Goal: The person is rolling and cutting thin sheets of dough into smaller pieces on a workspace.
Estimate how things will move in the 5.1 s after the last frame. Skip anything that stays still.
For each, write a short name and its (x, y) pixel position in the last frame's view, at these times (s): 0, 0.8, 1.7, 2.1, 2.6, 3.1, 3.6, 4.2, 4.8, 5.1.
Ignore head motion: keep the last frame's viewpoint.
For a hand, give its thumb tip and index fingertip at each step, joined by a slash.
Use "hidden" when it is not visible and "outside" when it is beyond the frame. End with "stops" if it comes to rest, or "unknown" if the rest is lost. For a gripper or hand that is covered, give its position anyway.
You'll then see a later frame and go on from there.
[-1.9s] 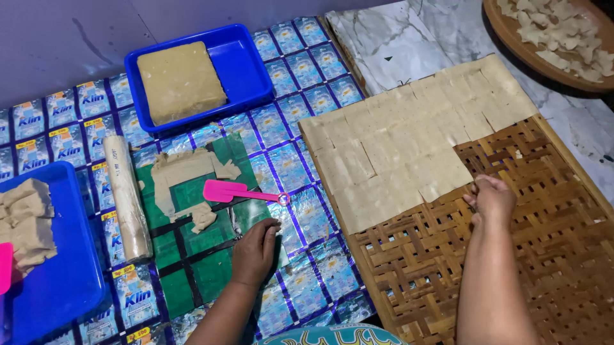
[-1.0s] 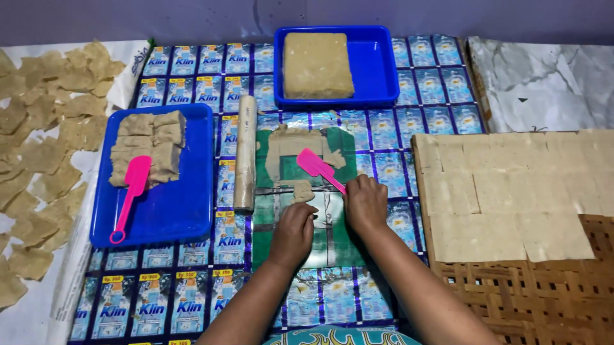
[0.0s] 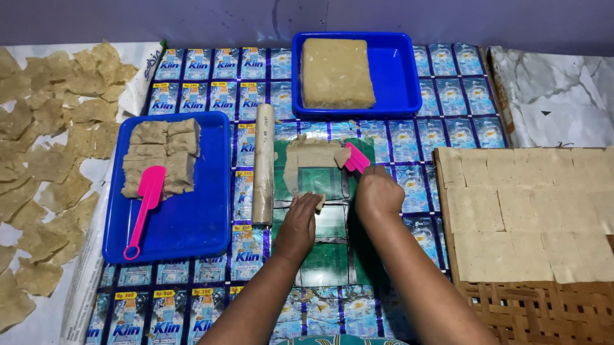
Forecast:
pink plastic spatula: (361, 164) (352, 213) (303, 180) (339, 177) (343, 166) (397, 152) (403, 166) stops
left hand: (314, 210)/(322, 197) (291, 201)/(288, 181) (287, 203)/(281, 181) (295, 176)/(292, 155) (311, 149)/(305, 129) (290, 141)/(290, 119) (302, 145)/(303, 131) (305, 156)/(309, 134) (307, 156)/(312, 137) (307, 149)/(299, 138)
right hand: (370, 178)/(371, 179) (371, 218)/(368, 213) (311, 190)/(313, 191) (351, 187)/(339, 191) (349, 178)/(344, 171) (403, 179)/(403, 161) (355, 162)/(348, 151) (331, 150)/(333, 126) (337, 153)/(331, 135) (339, 149)/(338, 138)

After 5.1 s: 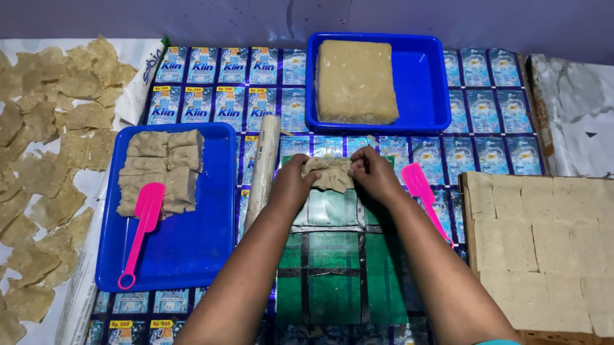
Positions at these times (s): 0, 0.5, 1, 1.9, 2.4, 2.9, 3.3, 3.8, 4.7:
plastic-wrapped rolling pin: (263, 175) (263, 175) (261, 170) (334, 166) (332, 173) (332, 187) (338, 196) (332, 216) (322, 177)
left hand: (319, 177)/(310, 163) (317, 171)/(312, 165) (271, 195)/(246, 169) (316, 139)/(304, 137) (303, 157)/(299, 130) (306, 177)/(299, 154) (314, 197)/(305, 175) (306, 228)/(298, 202) (294, 132)/(279, 113)
right hand: (353, 173)/(352, 161) (356, 171)/(357, 162) (365, 184)/(361, 176) (355, 139)/(364, 148) (358, 157)/(362, 146) (357, 177)/(364, 154) (360, 200)/(371, 175) (355, 229)/(365, 200) (342, 139)/(352, 110)

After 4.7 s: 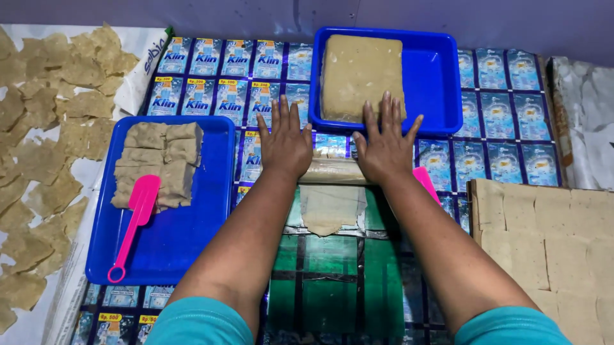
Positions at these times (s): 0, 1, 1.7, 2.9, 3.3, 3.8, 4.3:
pink plastic spatula: (428, 186) (428, 186) (428, 186) (433, 191) (371, 234) (369, 226) (369, 200)
plastic-wrapped rolling pin: (334, 172) (335, 209) (335, 188) (313, 178) (265, 171) (277, 180) (277, 176)
left hand: (308, 124)/(294, 105) (307, 205)/(301, 183) (311, 167)/(305, 148) (301, 219)/(279, 196) (280, 218)/(257, 199) (283, 223)/(282, 203) (283, 222)/(283, 202)
right hand: (356, 133)/(368, 104) (357, 215)/(374, 185) (355, 173)/(374, 148) (434, 215)/(440, 207) (370, 248)/(377, 247) (366, 240)/(371, 241) (367, 210)/(374, 213)

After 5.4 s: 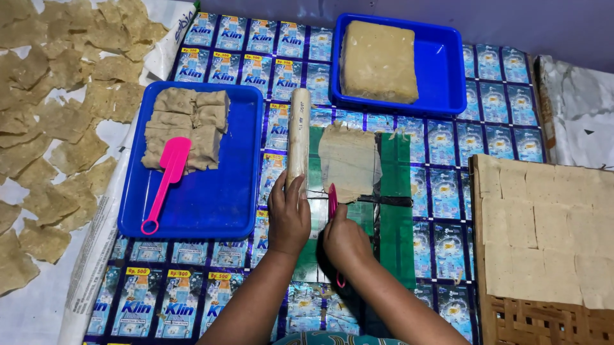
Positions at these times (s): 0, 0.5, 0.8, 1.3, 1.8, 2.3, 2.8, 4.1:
pink plastic spatula: (333, 211) (333, 184) (335, 162) (402, 148) (402, 154) (390, 152) (370, 151) (398, 181)
right hand: (333, 223)/(338, 219) (333, 196)/(338, 194) (332, 178)/(342, 169) (408, 154)/(409, 151) (407, 160)/(408, 158) (395, 156)/(397, 155) (373, 154)/(376, 152) (401, 185)/(407, 186)

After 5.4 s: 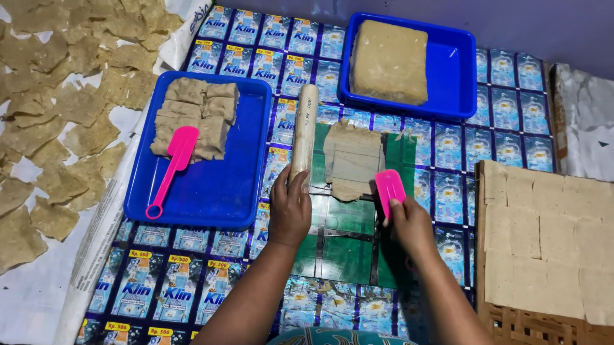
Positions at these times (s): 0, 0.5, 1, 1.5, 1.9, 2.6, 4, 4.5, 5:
pink plastic spatula: (393, 196) (371, 213) (344, 227) (389, 191) (396, 159) (396, 199) (391, 183) (383, 189) (383, 189)
thin dough square: (352, 167) (352, 167) (352, 167) (352, 167) (352, 167) (352, 167) (345, 154) (407, 190) (581, 263)
left hand: (303, 188)/(308, 171) (306, 192)/(310, 176) (303, 193)/(308, 177) (304, 192)/(309, 176) (305, 193)/(310, 176) (308, 192)/(314, 180) (346, 143)/(342, 144) (387, 173)/(388, 175) (450, 250)/(447, 246)
right hand: (391, 204)/(393, 212) (373, 215)/(370, 222) (368, 242)/(353, 226) (400, 198)/(401, 199) (411, 176)/(404, 169) (419, 214)/(405, 208) (388, 188)/(384, 177) (430, 195)/(434, 195) (603, 270)/(611, 271)

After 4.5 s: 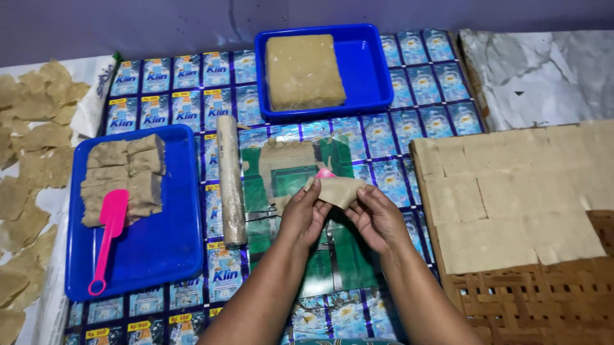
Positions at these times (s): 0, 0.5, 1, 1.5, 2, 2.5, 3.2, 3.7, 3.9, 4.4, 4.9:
pink plastic spatula: (325, 175) (325, 175) (325, 175) (325, 175) (325, 175) (325, 175) (325, 175) (325, 175) (325, 175) (348, 192) (337, 183)
thin dough square: (340, 191) (505, 216) outside outside outside outside outside (613, 224) outside stops
left hand: (317, 180)/(322, 180) (393, 237)/(392, 233) (391, 235)/(391, 231) (393, 235)/(394, 231) (393, 234)/(393, 231) (393, 233)/(394, 230) (393, 234)/(394, 231) (392, 233)/(392, 230) (392, 233)/(392, 231) (365, 245)/(372, 241) (295, 237)/(274, 216)
right hand: (360, 190)/(362, 190) (528, 217)/(534, 216) outside outside outside outside outside outside outside (388, 233)/(391, 225) (351, 205)/(349, 198)

